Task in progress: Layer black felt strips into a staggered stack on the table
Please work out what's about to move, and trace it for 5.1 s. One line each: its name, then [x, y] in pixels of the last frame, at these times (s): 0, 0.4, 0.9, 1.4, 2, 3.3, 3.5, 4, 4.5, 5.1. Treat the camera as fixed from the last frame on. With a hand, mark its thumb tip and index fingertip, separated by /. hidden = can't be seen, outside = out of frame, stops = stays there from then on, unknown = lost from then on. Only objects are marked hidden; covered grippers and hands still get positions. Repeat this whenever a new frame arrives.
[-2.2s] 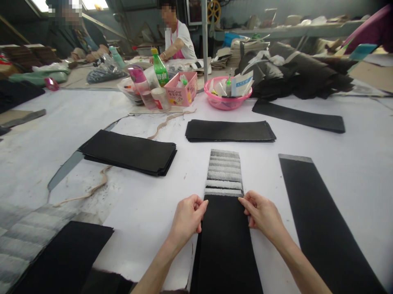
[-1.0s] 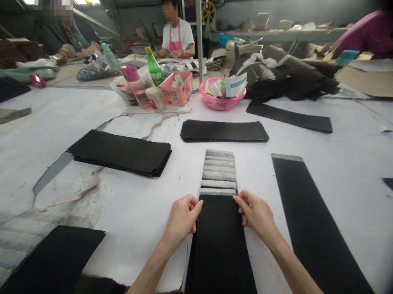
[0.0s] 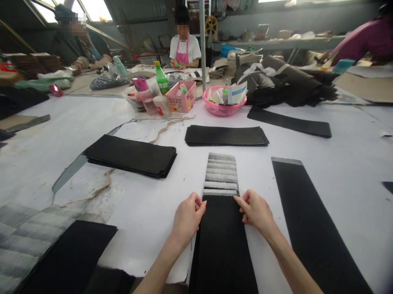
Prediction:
black felt strip: [223, 245] [225, 248] [223, 247] [225, 254] [224, 257] [224, 263] [224, 264] [224, 260] stops
left hand: [204, 202]/[202, 207] [208, 206]/[219, 194] [203, 206]/[212, 193] [201, 208]/[212, 195] [209, 197]/[208, 194] [212, 195]/[213, 198] [214, 195]/[214, 198] [216, 199]/[216, 197] stops
right hand: [236, 197]/[242, 204] [236, 198]/[238, 198] [230, 211]/[225, 197] [236, 203]/[233, 201] [223, 193]/[223, 193] [222, 194]/[222, 195] [224, 195]/[219, 191] [225, 197]/[221, 197] [224, 200]/[220, 198] [225, 199]/[221, 200]

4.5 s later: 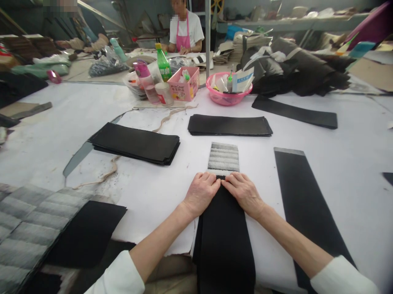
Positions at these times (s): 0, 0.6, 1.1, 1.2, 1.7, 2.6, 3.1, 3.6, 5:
black felt strip: [225, 235] [226, 236] [227, 236] [227, 236] [227, 237] [228, 241] [227, 242] [229, 243] [230, 240]
left hand: [218, 185]/[220, 183] [218, 187]/[221, 183] [217, 187]/[219, 183] [216, 186]/[218, 184] [214, 187]/[216, 184] [210, 188]/[215, 183] [208, 189]/[214, 184] [206, 190]/[212, 184] [222, 194]/[232, 185]
right hand: [226, 186]/[222, 184] [227, 185]/[223, 186] [227, 186]/[222, 185] [228, 186]/[223, 185] [229, 186]/[225, 185] [233, 186]/[229, 185] [237, 188]/[232, 186] [241, 189]/[234, 186] [243, 188]/[238, 188]

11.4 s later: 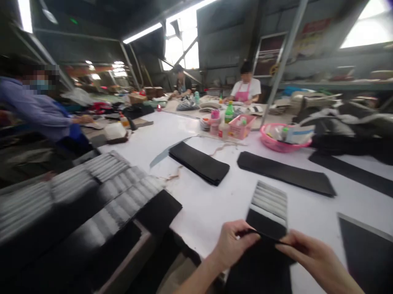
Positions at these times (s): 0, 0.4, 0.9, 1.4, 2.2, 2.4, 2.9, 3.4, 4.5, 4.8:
black felt strip: [261, 265] [267, 286] [276, 283] outside [290, 170] [285, 170] stops
left hand: [263, 238]/[261, 241] [263, 238]/[261, 242] [272, 251]/[270, 245] outside [256, 153]/[251, 153] [253, 157]/[248, 155] [248, 163]/[246, 157] [263, 228]/[268, 230] [259, 266]/[263, 248] [259, 265]/[263, 248]
right hand: [280, 248]/[286, 255] [278, 242]/[276, 247] [283, 245]/[281, 255] outside [359, 180]/[356, 190] [337, 179]/[339, 186] [336, 186]/[339, 188] [280, 274]/[278, 250] [277, 232]/[283, 226] [271, 227]/[277, 223]

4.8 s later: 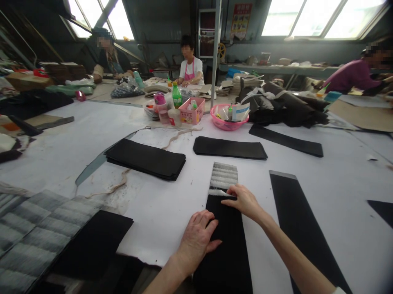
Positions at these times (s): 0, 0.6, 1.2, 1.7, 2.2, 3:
black felt strip: [298, 225] [298, 225] [303, 244] [306, 255] [306, 261] [310, 269]
left hand: [217, 240]/[219, 223] [216, 237]/[220, 223] [215, 238]/[221, 230] [227, 251]/[234, 248] [228, 252]/[233, 251] [235, 251]/[237, 249]
right hand: [224, 201]/[228, 196] [267, 205]/[264, 199] [296, 234]/[296, 237] outside/[299, 271] outside outside

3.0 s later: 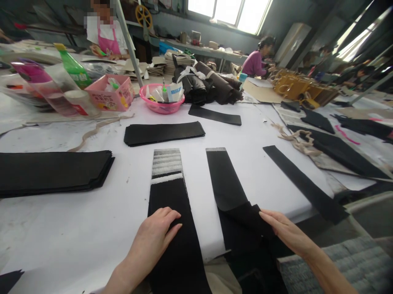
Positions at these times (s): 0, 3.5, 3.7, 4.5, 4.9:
black felt strip: [236, 204] [171, 234] [170, 234] [167, 221] [168, 217]
right hand: [262, 213]/[252, 211] [180, 185]/[189, 190] [179, 186]/[188, 190] [179, 181]/[184, 187] [179, 178]/[185, 185]

